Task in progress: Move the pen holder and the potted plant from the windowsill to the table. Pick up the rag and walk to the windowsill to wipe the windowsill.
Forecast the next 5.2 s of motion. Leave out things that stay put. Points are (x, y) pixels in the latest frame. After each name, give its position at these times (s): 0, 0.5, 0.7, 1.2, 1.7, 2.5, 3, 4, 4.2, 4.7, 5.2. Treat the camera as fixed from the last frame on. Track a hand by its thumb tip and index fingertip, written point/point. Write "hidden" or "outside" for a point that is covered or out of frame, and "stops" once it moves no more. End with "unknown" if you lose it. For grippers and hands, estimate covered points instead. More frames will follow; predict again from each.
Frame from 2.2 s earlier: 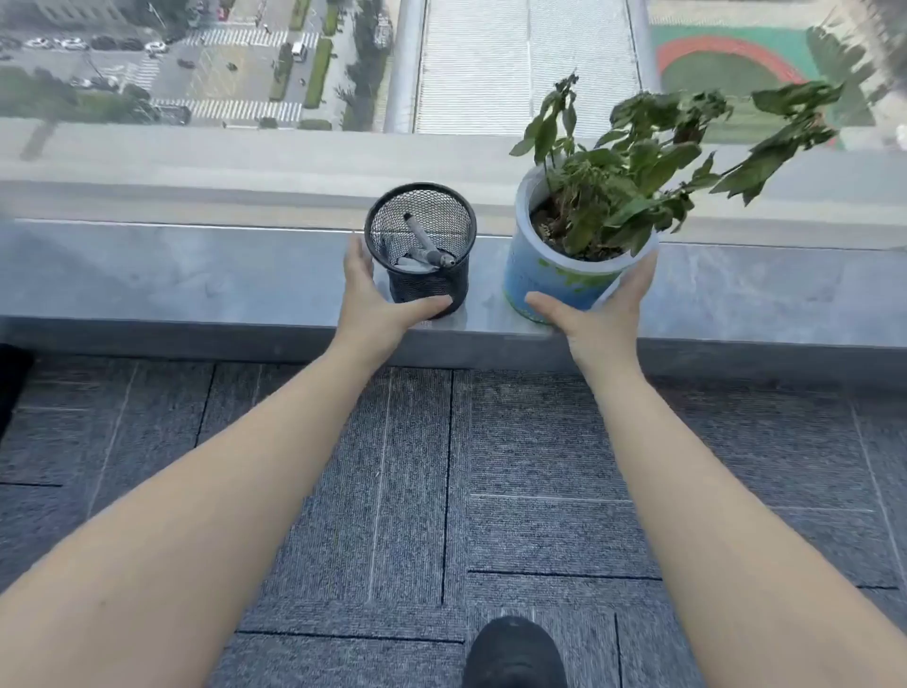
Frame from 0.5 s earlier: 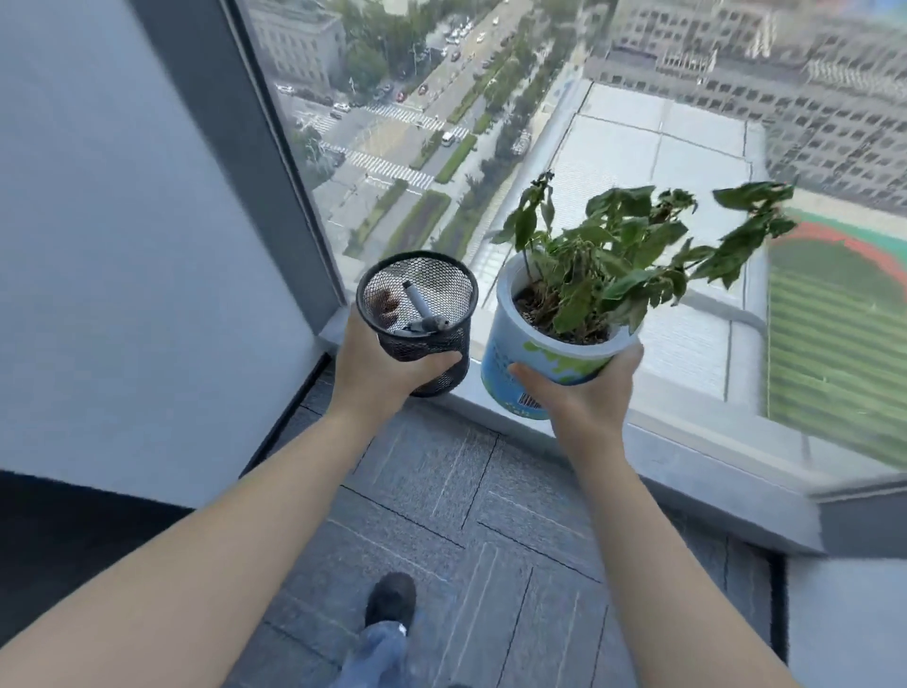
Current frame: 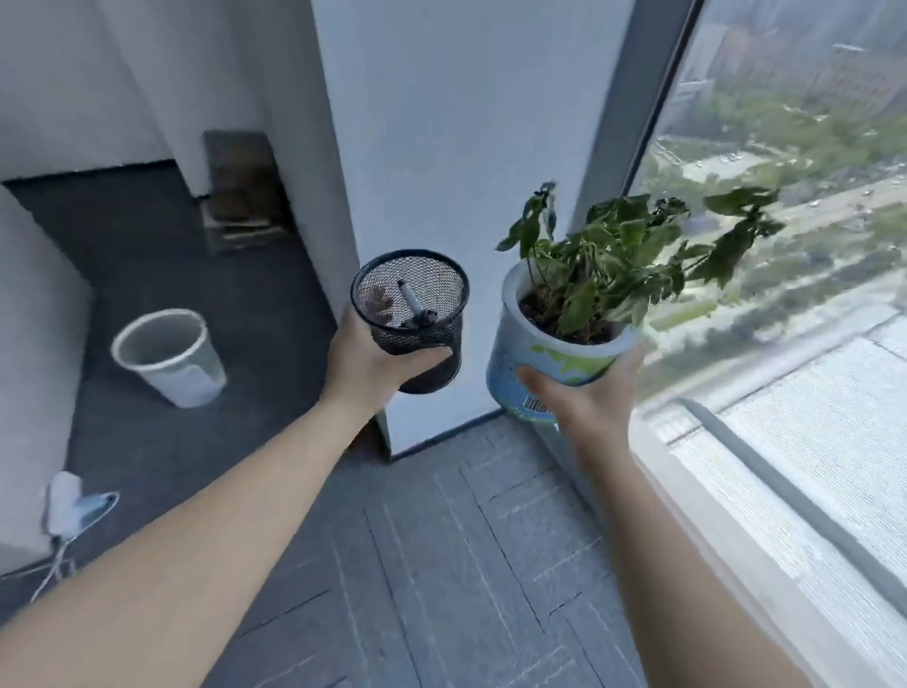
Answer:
black mesh pen holder: (414, 318) outside outside outside outside outside outside outside outside hidden hidden
potted plant in blue pot: (570, 316) outside outside outside outside outside outside outside outside hidden hidden
yellow rag: hidden outside outside outside outside outside outside outside outside outside (147, 430)
left hand: (448, 353)/(405, 298) outside outside outside outside outside outside outside outside outside (118, 380)/(160, 360)
right hand: (512, 373)/(584, 321) outside outside outside outside outside outside outside outside outside (162, 467)/(212, 429)

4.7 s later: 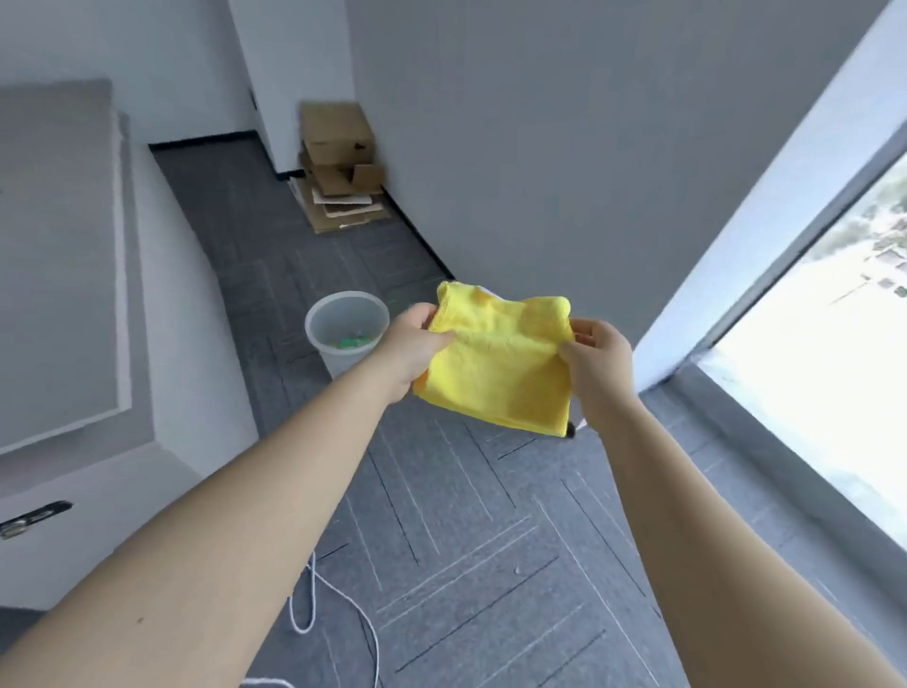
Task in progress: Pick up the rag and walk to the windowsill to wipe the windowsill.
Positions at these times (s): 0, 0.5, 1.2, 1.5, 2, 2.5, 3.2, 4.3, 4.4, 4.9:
yellow rag: (497, 359) (840, 409) (900, 353) (871, 358) (796, 379) (759, 401) (752, 401) (716, 369) (712, 366) (717, 372)
left hand: (452, 333)/(452, 316) (804, 362)/(803, 343) (879, 318)/(879, 312) (858, 333)/(860, 326) (780, 362)/(784, 357) (744, 387)/(748, 384) (707, 375)/(706, 368) (686, 367)/(687, 360) (686, 367)/(687, 361) (695, 366)/(693, 355)
right hand: (565, 352)/(557, 323) outside outside outside (825, 391)/(830, 383) (782, 413)/(789, 404) (735, 389)/(747, 384) (704, 361)/(711, 354) (700, 358)/(706, 351) (703, 368)/(706, 358)

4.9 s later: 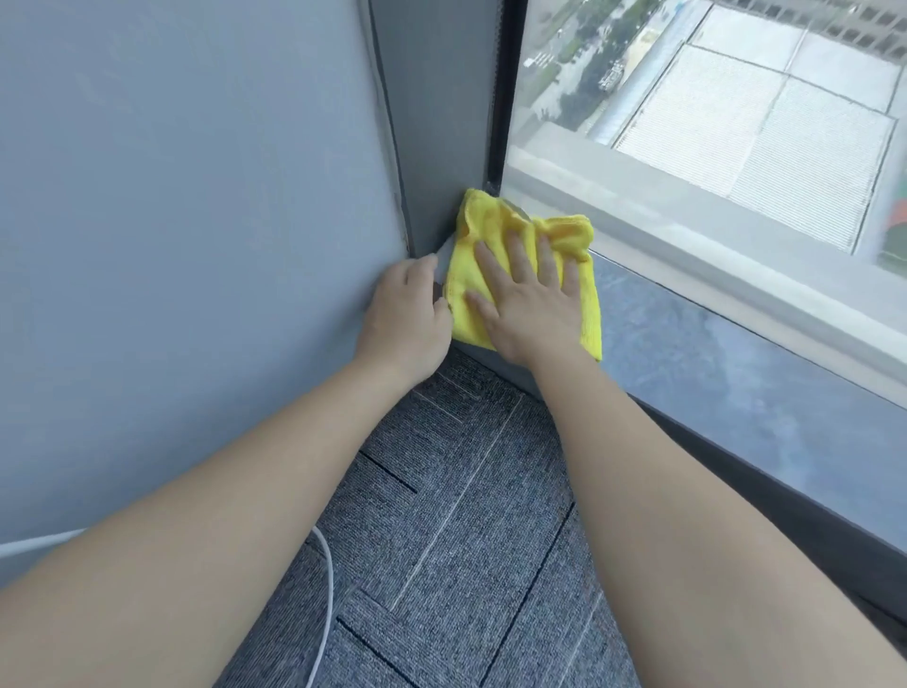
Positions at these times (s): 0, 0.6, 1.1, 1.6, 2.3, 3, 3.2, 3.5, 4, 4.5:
yellow rag: (524, 278) (618, 310) (676, 357) (741, 382) (849, 446) (873, 462) (903, 486) outside outside outside
left hand: (435, 297)/(426, 252) (506, 324)/(507, 283) (593, 348)/(590, 294) (632, 363)/(637, 325) (746, 429)/(735, 371) (811, 469)/(765, 401) (878, 498)/(816, 417) outside outside outside
right hand: (470, 286)/(478, 240) (560, 303)/(579, 260) (620, 352)/(644, 299) (682, 351)/(713, 317) (786, 436)/(822, 384) (814, 443)/(827, 389) (851, 473)/(859, 412) outside outside outside

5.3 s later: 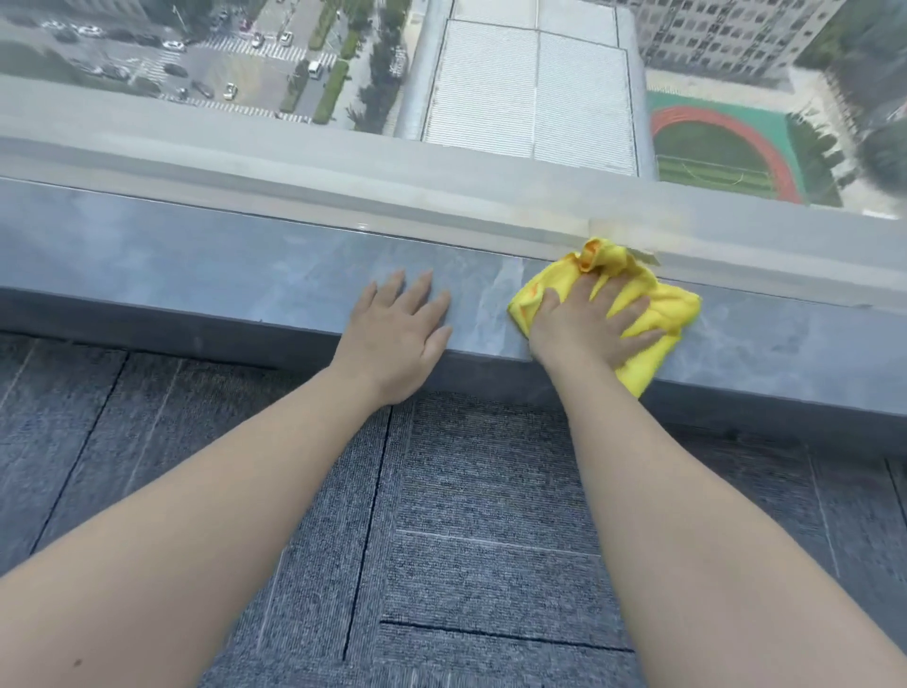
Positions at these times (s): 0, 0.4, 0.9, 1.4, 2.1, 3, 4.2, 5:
yellow rag: (605, 312) (542, 317) (750, 343) (677, 336) (902, 371) (879, 366) outside outside
left hand: (443, 322)/(446, 286) (456, 338)/(436, 296) (599, 335)/(588, 295) (625, 337)/(591, 298) (749, 351)/(736, 312) (793, 338)/(775, 301) outside/(865, 353) outside
right hand: (553, 289)/(594, 270) (499, 323)/(494, 278) (701, 333)/(733, 298) (638, 339)/(632, 291) (854, 351)/(886, 328) (832, 352)/(852, 320) outside outside

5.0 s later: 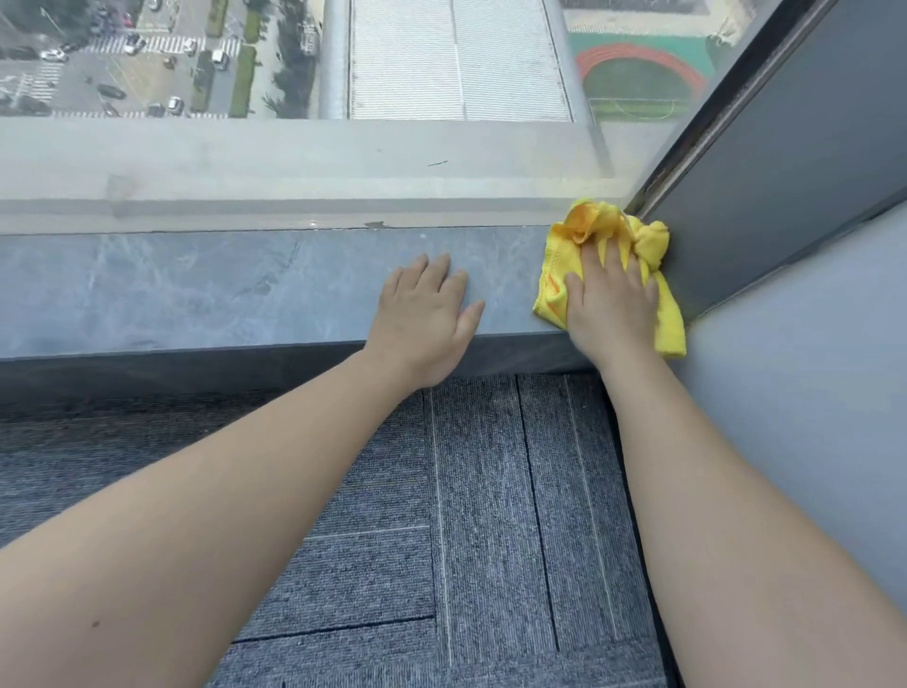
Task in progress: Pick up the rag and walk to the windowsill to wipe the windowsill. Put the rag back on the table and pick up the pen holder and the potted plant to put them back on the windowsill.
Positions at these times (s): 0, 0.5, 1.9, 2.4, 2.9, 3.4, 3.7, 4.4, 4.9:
yellow rag: (609, 278) (510, 340) hidden hidden hidden hidden hidden hidden hidden
left hand: (475, 298)/(461, 267) (492, 307)/(508, 344) unknown
right hand: (570, 271)/(589, 237) (503, 336)/(494, 306) unknown

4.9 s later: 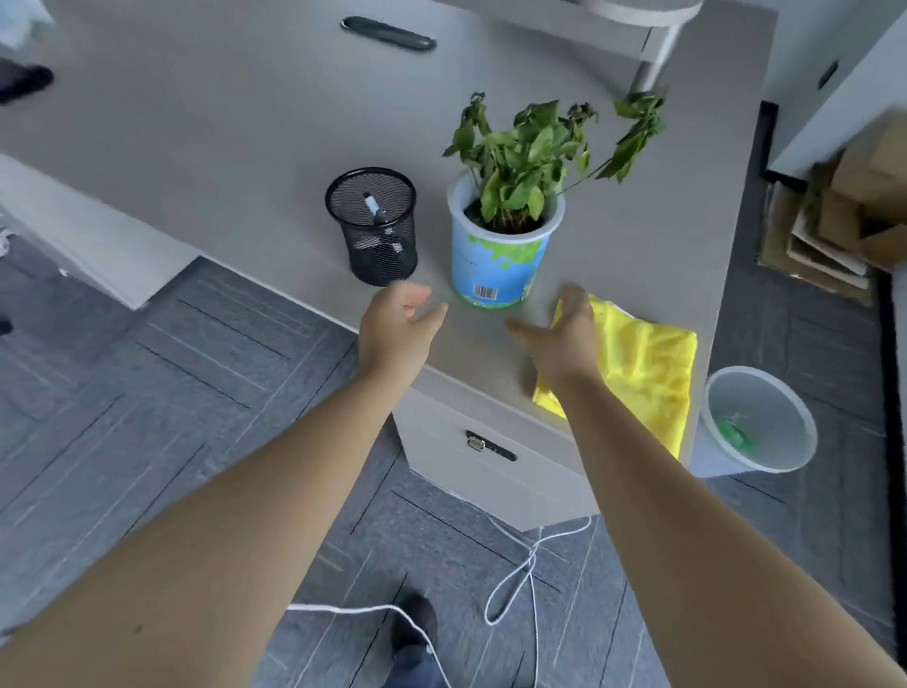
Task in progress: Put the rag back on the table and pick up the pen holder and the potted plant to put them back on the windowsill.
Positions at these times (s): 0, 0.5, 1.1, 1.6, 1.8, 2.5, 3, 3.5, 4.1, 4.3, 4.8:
black mesh pen holder: (376, 226) (375, 222) (392, 232) (605, 352) (851, 488) hidden hidden hidden hidden hidden outside
potted plant in blue pot: (506, 213) (507, 214) (523, 216) (842, 391) outside hidden hidden hidden hidden hidden outside
left hand: (440, 306)/(425, 294) (408, 256)/(365, 209) (423, 254)/(396, 222) (663, 416)/(592, 316) outside/(814, 416) unknown
right hand: (507, 318)/(557, 281) (460, 267)/(541, 223) (473, 262)/(551, 234) (720, 438)/(860, 404) outside unknown

